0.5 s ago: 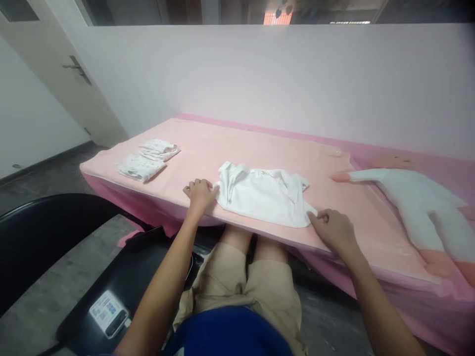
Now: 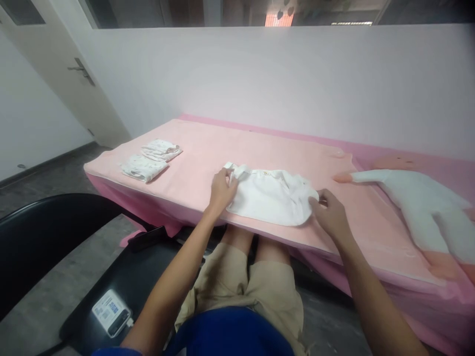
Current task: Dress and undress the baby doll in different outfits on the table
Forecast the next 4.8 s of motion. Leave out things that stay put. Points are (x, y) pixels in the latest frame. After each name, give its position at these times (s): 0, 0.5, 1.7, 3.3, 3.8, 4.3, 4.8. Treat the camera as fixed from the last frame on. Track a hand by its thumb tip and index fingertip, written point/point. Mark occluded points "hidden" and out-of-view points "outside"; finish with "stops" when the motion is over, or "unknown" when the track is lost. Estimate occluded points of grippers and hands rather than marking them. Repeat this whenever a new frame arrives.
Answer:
white patterned baby shirt: (270, 196) (265, 192) (260, 200) (263, 197) (263, 197) (262, 200) (261, 200)
left hand: (235, 179)/(235, 174) (252, 212)/(252, 202) (261, 172)/(266, 172) (228, 165)/(224, 168) (230, 164)/(226, 161) (256, 175)/(259, 173) (253, 172)/(258, 170)
right hand: (310, 199)/(313, 202) (276, 221)/(272, 207) (273, 175)/(271, 171) (315, 181)/(316, 185) (309, 184)/(313, 176) (279, 181)/(273, 177) (271, 180)/(269, 180)

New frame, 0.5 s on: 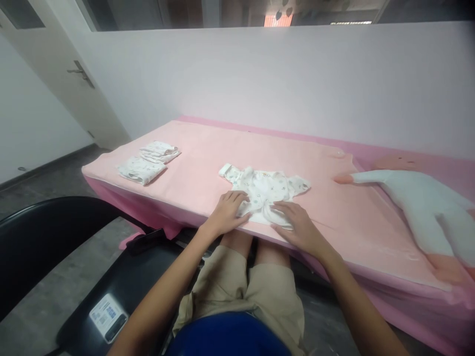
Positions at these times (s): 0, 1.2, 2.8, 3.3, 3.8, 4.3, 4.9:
left hand: (250, 214)/(251, 204) (259, 174)/(265, 173) (226, 166)/(222, 170) (228, 165)/(225, 162) (255, 177)/(258, 174) (252, 173)/(257, 172) (252, 172)/(258, 170)
right hand: (275, 224)/(271, 210) (272, 176)/(270, 173) (315, 182)/(315, 186) (308, 185)/(313, 177) (278, 183)/(272, 178) (270, 182)/(268, 181) (255, 201)/(262, 207)

